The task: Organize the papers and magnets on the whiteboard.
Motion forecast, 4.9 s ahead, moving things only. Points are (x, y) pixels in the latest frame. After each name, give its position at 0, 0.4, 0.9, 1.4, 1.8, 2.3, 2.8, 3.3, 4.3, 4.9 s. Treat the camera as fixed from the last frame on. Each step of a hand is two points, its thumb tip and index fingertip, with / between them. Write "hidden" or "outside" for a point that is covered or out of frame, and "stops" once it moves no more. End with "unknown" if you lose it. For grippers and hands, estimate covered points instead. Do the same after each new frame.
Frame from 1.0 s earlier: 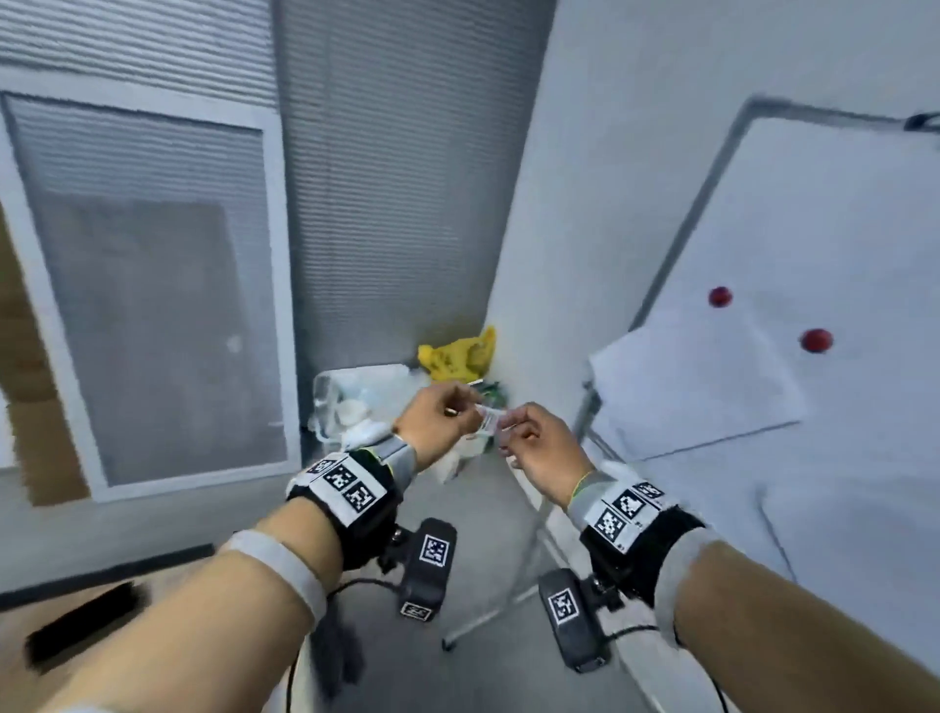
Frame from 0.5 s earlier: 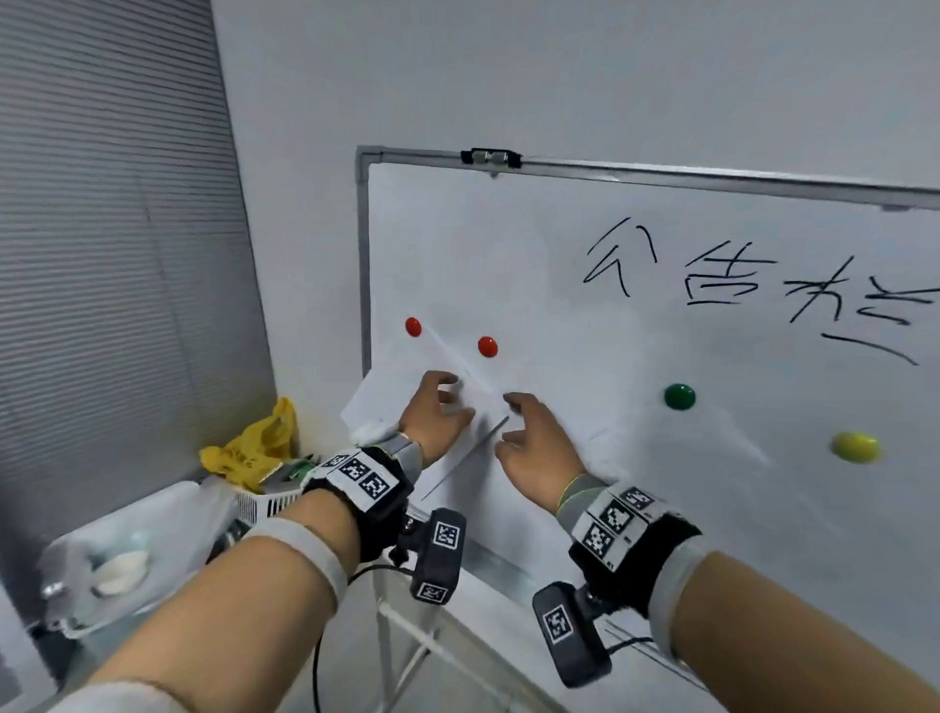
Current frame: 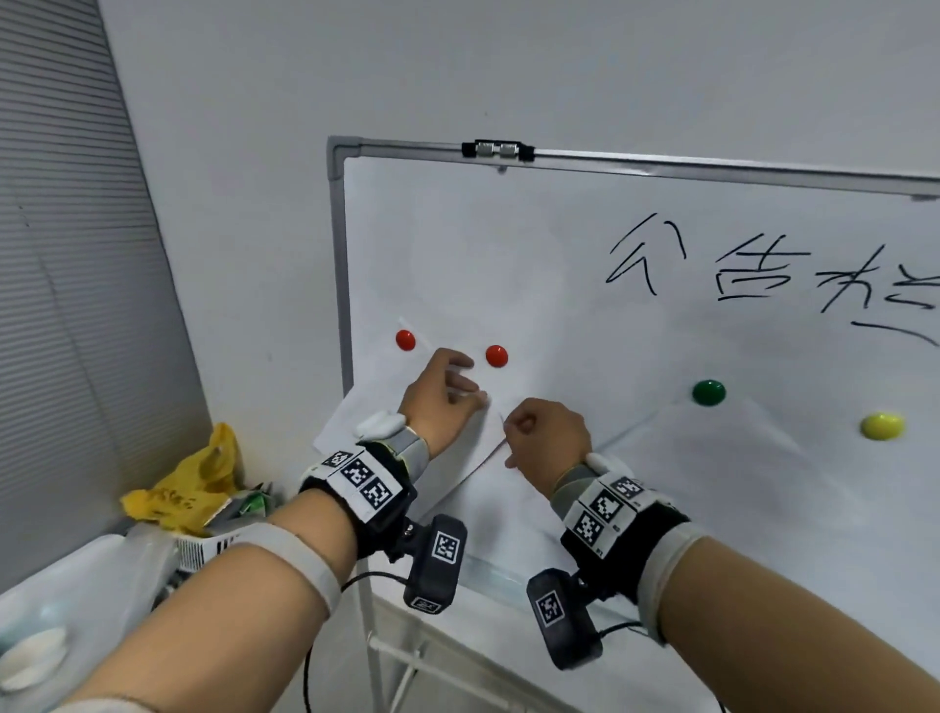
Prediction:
white paper sheet: (411, 419) (418, 414) (437, 422) (451, 433) (459, 432) (452, 429) stops
red round magnet: (496, 356) (501, 355) (502, 352) (513, 361) (519, 358) (505, 356) stops
white paper sheet: (720, 492) (720, 492) (720, 492) (720, 492) (720, 492) (720, 492) (687, 492) (788, 530) (818, 527) (838, 540)
yellow round magnet: (880, 426) (880, 426) (880, 426) (880, 426) (880, 426) (880, 426) (880, 426) (883, 424) (917, 437) outside
left hand: (486, 398)/(474, 368) (494, 366)/(487, 349) (501, 358)/(491, 346) (516, 366)/(510, 354) (515, 368)/(494, 353) (752, 454)/(770, 435) (820, 484)/(842, 449) (898, 429)/(891, 421) outside/(935, 436) (908, 457)/(893, 448)
right hand: (515, 422)/(509, 433) (521, 420)/(507, 419) (534, 384)/(525, 379) (542, 356)/(534, 352) (550, 360)/(550, 358) (773, 470)/(785, 454) (854, 529)/(853, 518) outside outside outside

